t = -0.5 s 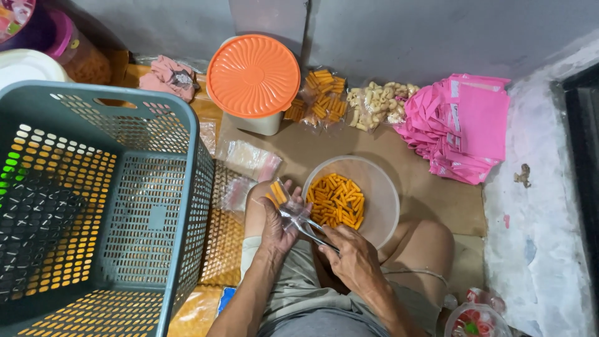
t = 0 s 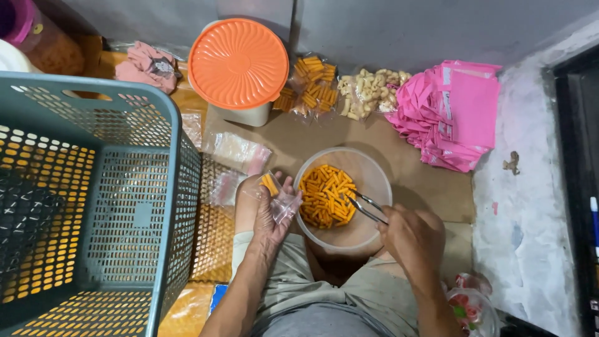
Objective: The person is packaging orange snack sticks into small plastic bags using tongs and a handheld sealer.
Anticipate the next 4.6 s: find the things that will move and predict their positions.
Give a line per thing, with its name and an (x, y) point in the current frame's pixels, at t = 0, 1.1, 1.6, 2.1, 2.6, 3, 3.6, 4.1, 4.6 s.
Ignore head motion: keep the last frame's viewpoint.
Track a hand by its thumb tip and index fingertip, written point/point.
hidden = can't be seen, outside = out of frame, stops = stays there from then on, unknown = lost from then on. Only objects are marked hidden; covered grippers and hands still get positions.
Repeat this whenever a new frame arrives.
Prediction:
metal tongs: (369, 208) (354, 213) (334, 240) (309, 215) (333, 228) (344, 215) (341, 219) (351, 224) (314, 231)
orange snack stick: hidden (336, 197) (298, 217) (280, 188) hidden hidden hidden hidden hidden
orange snack stick: hidden hidden hidden hidden hidden hidden hidden (316, 204) (280, 186)
left hand: (263, 188)/(278, 175) (256, 187)/(278, 174) (259, 197)/(277, 173) (279, 201)/(287, 176) (270, 186)/(291, 180) (266, 181)/(292, 179) (266, 181)/(291, 178) (262, 184)/(287, 177) (261, 185)/(292, 178)
right hand: (379, 226)/(381, 211) (369, 233)/(369, 227) (352, 254)/(347, 236) (323, 231)/(317, 211) (344, 246)/(347, 224) (356, 228)/(357, 221) (357, 230)/(355, 227) (369, 254)/(365, 240) (335, 258)/(335, 246)

